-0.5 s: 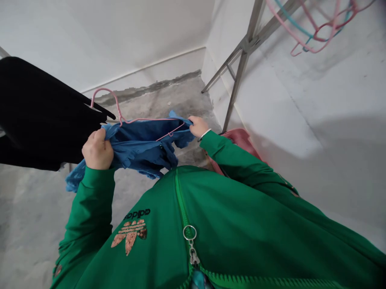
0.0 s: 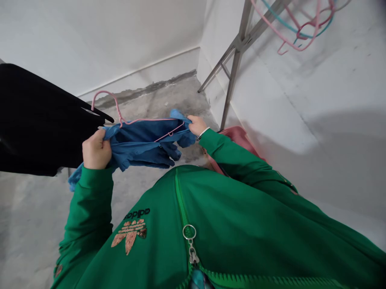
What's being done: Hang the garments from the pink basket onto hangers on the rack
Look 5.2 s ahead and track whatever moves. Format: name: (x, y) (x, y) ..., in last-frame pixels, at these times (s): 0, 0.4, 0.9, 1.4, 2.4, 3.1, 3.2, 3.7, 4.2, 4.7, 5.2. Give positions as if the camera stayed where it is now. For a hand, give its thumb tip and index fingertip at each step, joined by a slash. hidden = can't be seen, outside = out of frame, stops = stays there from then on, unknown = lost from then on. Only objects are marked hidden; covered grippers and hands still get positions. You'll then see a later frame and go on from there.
blue ruffled blouse: (142, 146) (142, 146) (143, 146) (154, 145) (170, 130) (164, 129) (161, 126) (152, 142) (148, 145) (91, 142) (81, 149)
pink hanger: (128, 131) (126, 131) (136, 134) (136, 134) (167, 100) (147, 102) (135, 96) (129, 114) (81, 105) outside outside
left hand: (108, 140)/(111, 142) (108, 143)/(111, 144) (113, 144)/(118, 142) (111, 141)/(113, 136) (101, 143)/(106, 140) (114, 112)/(116, 110) (105, 111)/(107, 109) (91, 123)/(97, 121) (72, 154)/(73, 145) (101, 190)/(106, 185) (115, 187)/(121, 184)
right hand: (191, 124)/(185, 124) (184, 136)/(183, 135) (180, 122)/(177, 122) (167, 122)/(169, 124) (206, 93)/(202, 97) (196, 85)/(193, 81) (203, 86)/(203, 76) (193, 111)/(188, 99) (118, 116)/(125, 115) (39, 105)/(47, 110) (40, 124)/(55, 128)

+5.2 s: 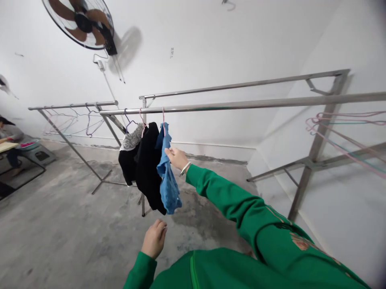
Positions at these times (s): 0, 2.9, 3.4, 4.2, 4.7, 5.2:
blue ruffled blouse: (167, 175) (172, 153) stops
pink hanger: (164, 123) (176, 129) stops
light grey shirt: hidden (281, 200) (249, 192) (221, 178) (212, 173) (313, 180)
left hand: (165, 227)/(168, 228) (253, 134)/(256, 130) (181, 167)/(178, 159) unknown
right hand: (166, 150)/(168, 156) (247, 171)/(249, 160) (272, 151)/(267, 151) unknown

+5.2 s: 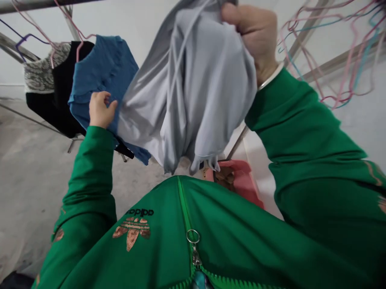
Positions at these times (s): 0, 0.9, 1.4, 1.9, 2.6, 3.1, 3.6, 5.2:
light grey shirt: (190, 92) (141, 60) (179, 85) (199, 129) (183, 131) (174, 143) (180, 149) (169, 115)
left hand: (119, 97)/(111, 98) (87, 84)/(102, 104) (158, 122)/(160, 121) (168, 145)/(165, 142) (144, 114)/(149, 115) (148, 120)/(151, 120) (163, 119)/(169, 121) unknown

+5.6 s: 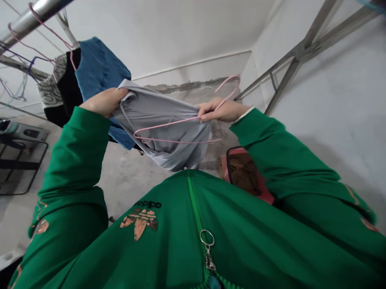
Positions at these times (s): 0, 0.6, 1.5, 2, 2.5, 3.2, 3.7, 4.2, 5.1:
light grey shirt: (166, 128) (184, 122) (179, 112) (148, 102) (161, 123) (164, 120) (170, 123) (187, 121) (203, 123)
pink hanger: (193, 124) (214, 108) (214, 73) (214, 66) (154, 111) (154, 96) (158, 106) (181, 101) (207, 94)
right hand: (199, 123)/(199, 124) (209, 104)/(215, 105) (286, 63)/(278, 70) (178, 137)/(179, 131) (219, 97)/(214, 104) (240, 123)/(228, 118) unknown

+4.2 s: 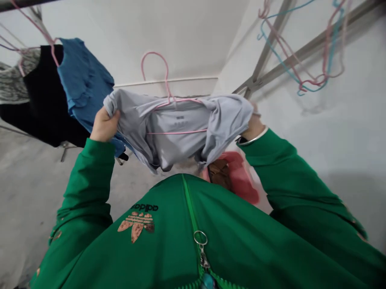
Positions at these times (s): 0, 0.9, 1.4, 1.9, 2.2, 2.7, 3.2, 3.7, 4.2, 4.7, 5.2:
light grey shirt: (178, 128) (197, 131) (201, 135) (202, 136) (200, 129) (187, 128) (174, 129) (169, 128) (165, 123) (175, 124) (192, 125)
pink hanger: (173, 110) (199, 106) (204, 113) (218, 102) (210, 95) (196, 100) (175, 94) (170, 93) (155, 89) (165, 85) (192, 86)
left hand: (127, 109)/(121, 102) (130, 124)/(131, 118) (147, 119)/(144, 123) (110, 99)/(109, 109) (161, 118)/(152, 120) (159, 119)/(158, 122) (143, 99)/(141, 101) (140, 96)/(137, 99) (126, 93)/(124, 97) (133, 90)/(130, 97) (139, 104)/(141, 100)
right hand: (218, 112)/(219, 115) (237, 113)/(228, 113) (241, 118)/(232, 115) (252, 113)/(245, 109) (246, 107)/(239, 105) (240, 106)/(231, 108) (236, 95)/(230, 98) (230, 94)/(228, 105) (256, 86)/(254, 88) (226, 92)/(222, 94) (240, 86)/(232, 92)

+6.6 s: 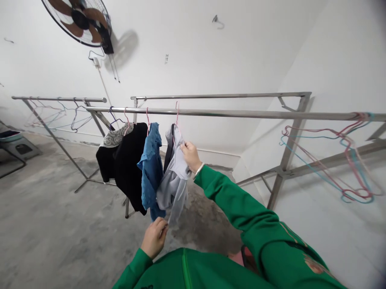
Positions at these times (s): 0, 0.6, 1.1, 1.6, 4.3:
light grey shirt: (175, 173) (167, 181) stops
tan brown garment: hidden hidden (293, 282) (288, 270) (316, 278)
left hand: (166, 226)/(170, 227) (178, 239)/(179, 243) outside outside (250, 215)/(236, 214)
right hand: (181, 145)/(180, 147) (207, 221)/(207, 224) (267, 284)/(268, 288) (263, 261)/(259, 263) unknown

